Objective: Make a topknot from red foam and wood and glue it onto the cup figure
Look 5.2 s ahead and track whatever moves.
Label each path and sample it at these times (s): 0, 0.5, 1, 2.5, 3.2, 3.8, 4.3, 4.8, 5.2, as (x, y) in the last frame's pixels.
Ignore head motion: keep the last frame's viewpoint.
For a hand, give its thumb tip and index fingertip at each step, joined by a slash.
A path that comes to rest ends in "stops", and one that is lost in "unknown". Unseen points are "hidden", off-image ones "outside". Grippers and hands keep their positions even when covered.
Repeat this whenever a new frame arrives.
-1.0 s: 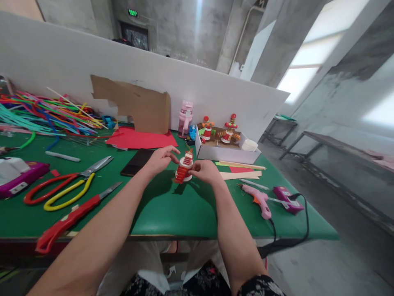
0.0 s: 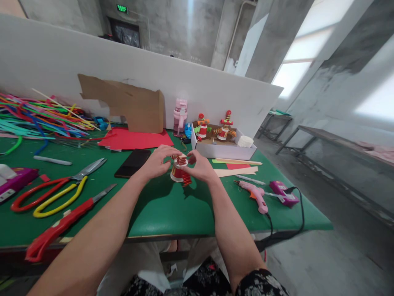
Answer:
pink hot glue gun: (255, 194) (255, 194) (255, 194) (255, 194) (255, 194) (255, 194) (254, 195) (260, 189) (240, 178)
left hand: (167, 164)/(182, 156) (171, 160)/(182, 157) (171, 162)/(183, 158) (154, 149)/(162, 145) (154, 147)/(158, 142) (168, 146)/(171, 147) (172, 152)/(171, 153) (176, 154)/(178, 155) (179, 157)/(177, 158)
right hand: (179, 166)/(186, 159) (181, 164)/(182, 158) (175, 167)/(180, 164) (202, 147)/(197, 150) (172, 200)/(181, 209) (175, 198)/(181, 207) (267, 196)/(266, 196) (262, 198)/(265, 198) (244, 176)/(239, 185)

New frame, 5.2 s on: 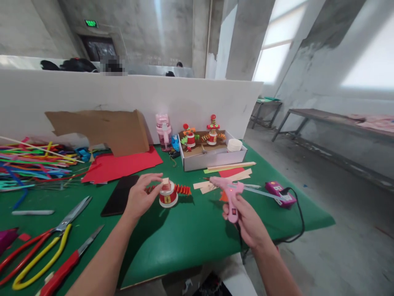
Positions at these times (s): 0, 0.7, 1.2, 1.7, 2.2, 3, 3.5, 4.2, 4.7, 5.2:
pink hot glue gun: (230, 192) (195, 191) (193, 190) (192, 190) (192, 189) (192, 189) (192, 189) (193, 190) (193, 190) (203, 191)
right hand: (229, 195)/(228, 201) (192, 192)/(190, 198) (190, 191)/(187, 199) (189, 192)/(187, 197) (187, 193)/(187, 196) (187, 193)/(188, 196) (188, 193)/(187, 195) (188, 193)/(187, 198) (188, 194)/(186, 198) (203, 194)/(199, 195)

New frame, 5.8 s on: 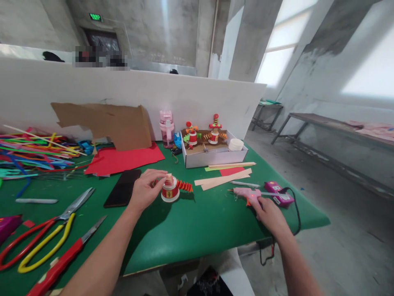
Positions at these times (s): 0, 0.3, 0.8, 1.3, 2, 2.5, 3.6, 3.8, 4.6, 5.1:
left hand: (166, 178)/(169, 178) (166, 178)/(169, 178) (165, 177)/(167, 178) (163, 178)/(166, 178) (162, 180)/(169, 179) (162, 182)/(169, 181) (153, 174)/(161, 169) (153, 173)/(161, 168) (168, 187)/(168, 177) (168, 187)/(169, 177)
right hand: (251, 200)/(256, 209) (204, 189)/(209, 179) (164, 188)/(171, 175) (164, 183)/(167, 180) (165, 183)/(167, 179) (165, 183)/(167, 180) (167, 181)/(169, 171) (171, 176)/(173, 170) (170, 182)/(168, 167) (170, 179)/(169, 179)

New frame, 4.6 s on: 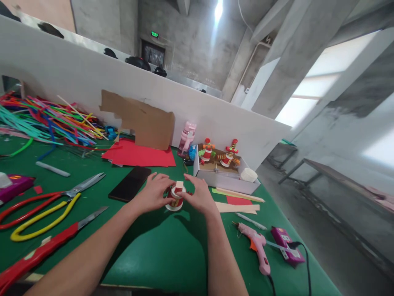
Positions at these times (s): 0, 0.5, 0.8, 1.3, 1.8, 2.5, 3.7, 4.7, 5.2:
left hand: (173, 198)/(176, 187) (173, 197)/(177, 187) (170, 194)/(179, 184) (168, 198)/(180, 195) (170, 197)/(180, 196) (170, 197)/(180, 196) (168, 188)/(179, 184) (176, 195)/(180, 170) (178, 195)/(180, 169)
right hand: (177, 193)/(179, 177) (179, 190)/(178, 190) (174, 196)/(176, 192) (180, 198)/(178, 194) (179, 197)/(178, 196) (179, 197)/(178, 195) (183, 192)/(179, 183) (179, 192)/(174, 183) (181, 189)/(177, 184)

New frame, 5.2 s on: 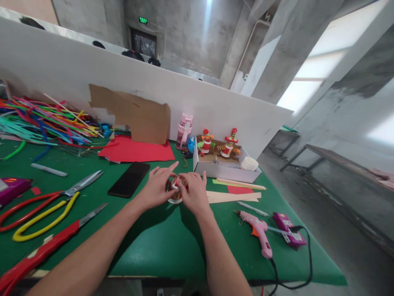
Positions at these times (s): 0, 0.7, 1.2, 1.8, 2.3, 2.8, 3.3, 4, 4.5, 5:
left hand: (177, 187)/(178, 162) (177, 188)/(181, 165) (164, 172)/(168, 155) (179, 188)/(179, 169) (163, 175)/(165, 175) (166, 181)/(166, 182) (164, 173)/(163, 177) (166, 180)/(168, 182) (166, 176)/(164, 181) (163, 179)/(162, 180)
right hand: (181, 182)/(177, 177) (179, 184)/(177, 172) (206, 174)/(199, 171) (200, 176)/(194, 175) (179, 187)/(172, 175) (181, 185)/(175, 178) stops

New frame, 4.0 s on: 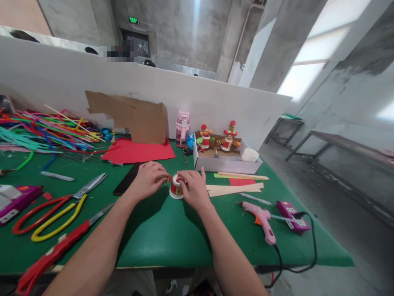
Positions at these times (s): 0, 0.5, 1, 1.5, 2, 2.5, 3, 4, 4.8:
left hand: (167, 177)/(169, 179) (167, 174)/(165, 178) (164, 176)/(164, 178) (165, 178)/(165, 180) (161, 168)/(161, 171) (136, 154)/(137, 156) (127, 154)/(121, 135) (164, 168)/(168, 167) (161, 165)/(163, 168)
right hand: (181, 181)/(175, 174) (182, 181)/(175, 174) (182, 181)/(176, 174) (182, 181)/(175, 175) (182, 181)/(176, 175) (182, 181)/(176, 175) (181, 181)/(176, 175) (181, 182)/(176, 173) (207, 167)/(203, 172)

